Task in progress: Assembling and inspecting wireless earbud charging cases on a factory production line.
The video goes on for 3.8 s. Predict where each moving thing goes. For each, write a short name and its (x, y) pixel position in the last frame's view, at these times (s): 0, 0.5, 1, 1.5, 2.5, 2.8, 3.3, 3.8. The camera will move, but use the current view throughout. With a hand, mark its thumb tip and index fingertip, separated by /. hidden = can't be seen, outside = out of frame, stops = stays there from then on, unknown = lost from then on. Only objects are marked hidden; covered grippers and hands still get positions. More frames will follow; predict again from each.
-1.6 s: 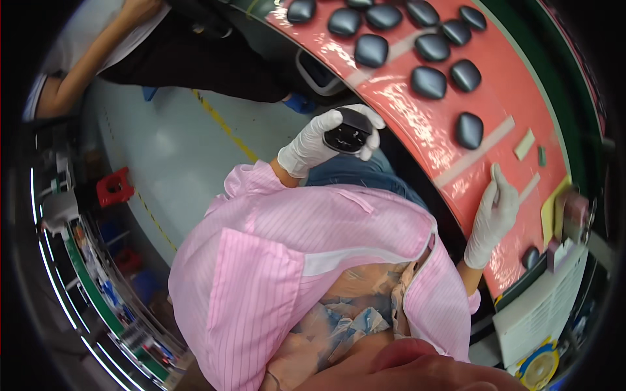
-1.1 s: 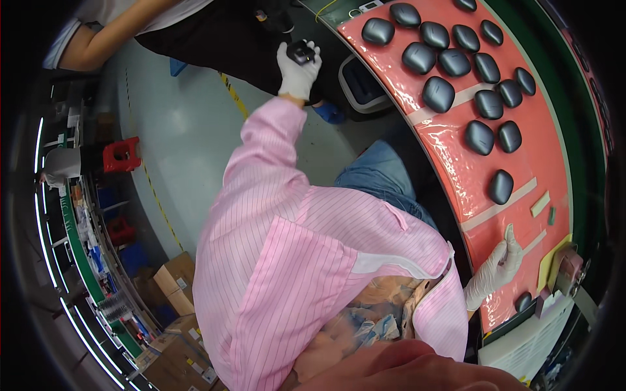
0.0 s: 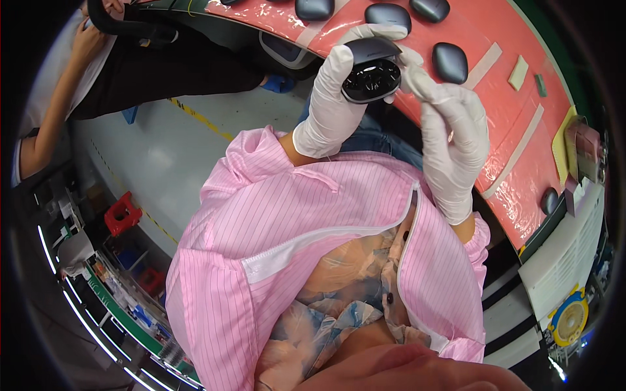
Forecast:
dark gray earbud charging case: (371, 70) (383, 72) (384, 52) (387, 64) (385, 63) (398, 63) (400, 71) (413, 93)
white cleaning cloth: (411, 74) (420, 81) (368, 75) (438, 82) (420, 85) (384, 104) (441, 120) (455, 104)
left hand: (332, 40)/(403, 34) (356, 55)/(412, 35) (353, 29)/(397, 32) (359, 26)/(411, 36) (328, 26)/(393, 22) (359, 46)/(415, 36) (347, 10)/(440, 36) (380, 31)/(445, 77)
right hand: (421, 103)/(416, 78) (429, 103)/(429, 82) (392, 93)/(372, 68) (438, 102)/(441, 81) (421, 110)/(417, 96) (407, 117)/(396, 97) (452, 136)/(445, 117) (464, 125)/(466, 108)

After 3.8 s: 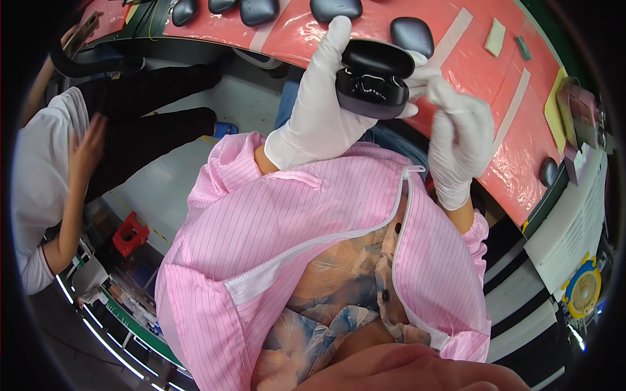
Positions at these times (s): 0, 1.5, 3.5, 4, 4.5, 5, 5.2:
dark gray earbud charging case: (374, 78) (421, 91) (447, 100) (540, 150) (545, 155) (551, 160) (551, 160)
dark gray earbud charging case: (412, 37) (412, 37) (412, 37) (413, 38) (395, 46) (448, 92) (447, 85)
white cleaning cloth: (426, 82) (503, 114) stops
left hand: (326, 19)/(408, 54) (419, 73)/(456, 89) (440, 125)/(468, 54) (411, 47)/(417, 9) (409, 67)/(410, 34) (441, 117)/(440, 76) (445, 105)/(440, 68)
right hand: (439, 103)/(437, 85) (430, 141)/(457, 78) (496, 114)/(510, 97) (536, 146)/(553, 146) (536, 136)/(558, 131) (465, 100)/(467, 73) (457, 99)/(464, 69)

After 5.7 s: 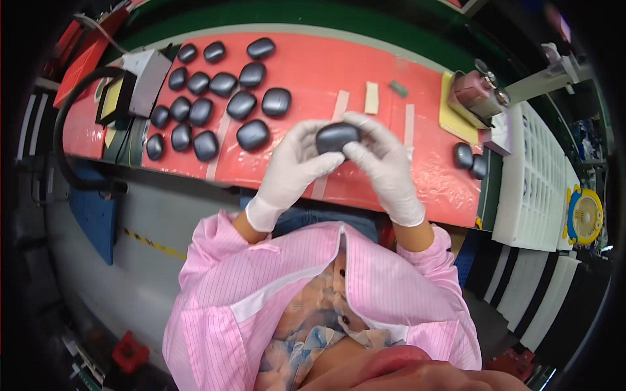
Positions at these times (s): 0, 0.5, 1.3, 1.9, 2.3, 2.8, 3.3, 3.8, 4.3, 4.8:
dark gray earbud charging case: (337, 139) (343, 142) (345, 161) (343, 168) (330, 154) (328, 157) (328, 156) (324, 159) stops
left hand: (338, 158)/(331, 128) (343, 156)/(341, 131) (351, 182)/(343, 163) (345, 191)/(337, 169) (334, 170)/(328, 146) (322, 170)/(315, 147) (328, 175)/(321, 144) stops
right hand: (347, 153)/(346, 122) (346, 157)/(354, 128) (365, 148)/(353, 139) (347, 163)/(345, 146) (329, 154)/(330, 134) (320, 161)/(322, 138) (377, 120)/(422, 67) (379, 109)/(410, 52) (523, 167)/(550, 171) (452, 115)/(479, 88)

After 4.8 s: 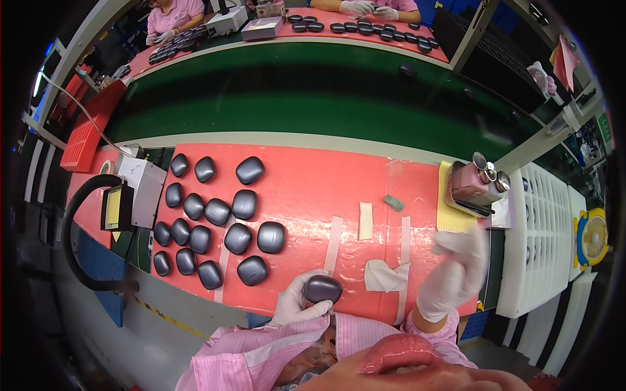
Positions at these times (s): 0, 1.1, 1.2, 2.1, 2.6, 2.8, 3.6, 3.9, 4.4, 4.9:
dark gray earbud charging case: (322, 289) (326, 289) (327, 289) (326, 289) (431, 144) (410, 141) (388, 200) (378, 222) (376, 210) (387, 213)
left hand: (329, 303)/(321, 271) (333, 302)/(325, 270) (333, 302)/(326, 271) (330, 299)/(305, 255) (326, 296)/(308, 256) (324, 298)/(311, 261) outside/(93, 378) unknown
right hand: (445, 259)/(477, 222) (369, 243)/(366, 207) (368, 246)/(368, 203) (328, 297)/(321, 272) (438, 143)/(426, 136) (414, 140)/(406, 131) (381, 211)/(374, 201) (382, 219)/(376, 204) (384, 213)/(377, 198) (394, 214)/(384, 203)

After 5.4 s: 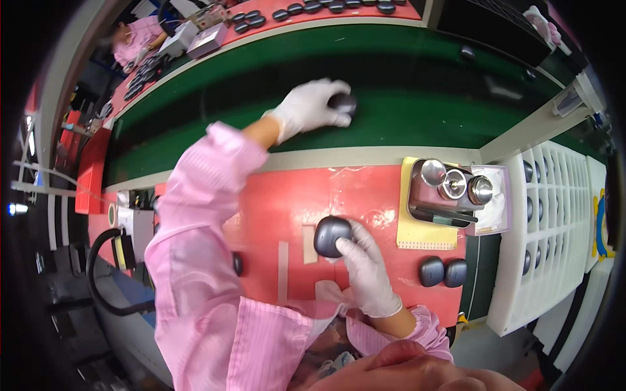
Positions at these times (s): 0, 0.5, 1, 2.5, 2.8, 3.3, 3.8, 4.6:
dark gray earbud charging case: (333, 237) (305, 250) (281, 261) (293, 282) (288, 274) (287, 279) (215, 347) (182, 294)
dark gray earbud charging case: (342, 104) (249, 222) (252, 206) stops
left hand: (344, 121)/(344, 91) (274, 254)/(265, 209) (279, 269)/(275, 250) (280, 276)/(309, 268) (276, 261)/(305, 259) (269, 257)/(305, 265) (204, 347)/(235, 343) (168, 295)/(178, 285)
right hand: (338, 245)/(330, 224) (308, 257)/(308, 227) (293, 266)/(284, 248) (293, 282)/(289, 265) (309, 257)/(301, 244) (325, 229)/(319, 207) (326, 286)/(317, 269) (335, 292)/(328, 282)

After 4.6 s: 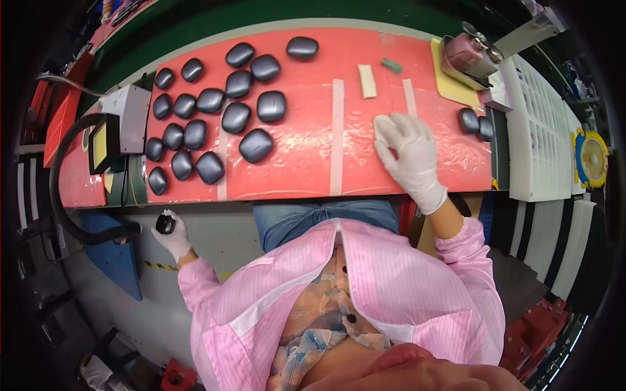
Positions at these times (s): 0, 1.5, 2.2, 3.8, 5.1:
dark gray earbud charging case: (165, 224) (318, 151) (324, 164) (321, 154) (316, 150)
white cleaning cloth: (383, 129) (345, 145) (347, 148) (331, 152) (345, 154)
left hand: (149, 229)/(160, 213) (278, 123)/(333, 122) (289, 151)/(338, 131) (296, 152)/(329, 119) (274, 135)/(318, 123)
right hand: (390, 137)/(386, 120) (364, 141)/(349, 134) (360, 166)/(343, 158) (349, 164)/(336, 154) (360, 160)/(344, 149)

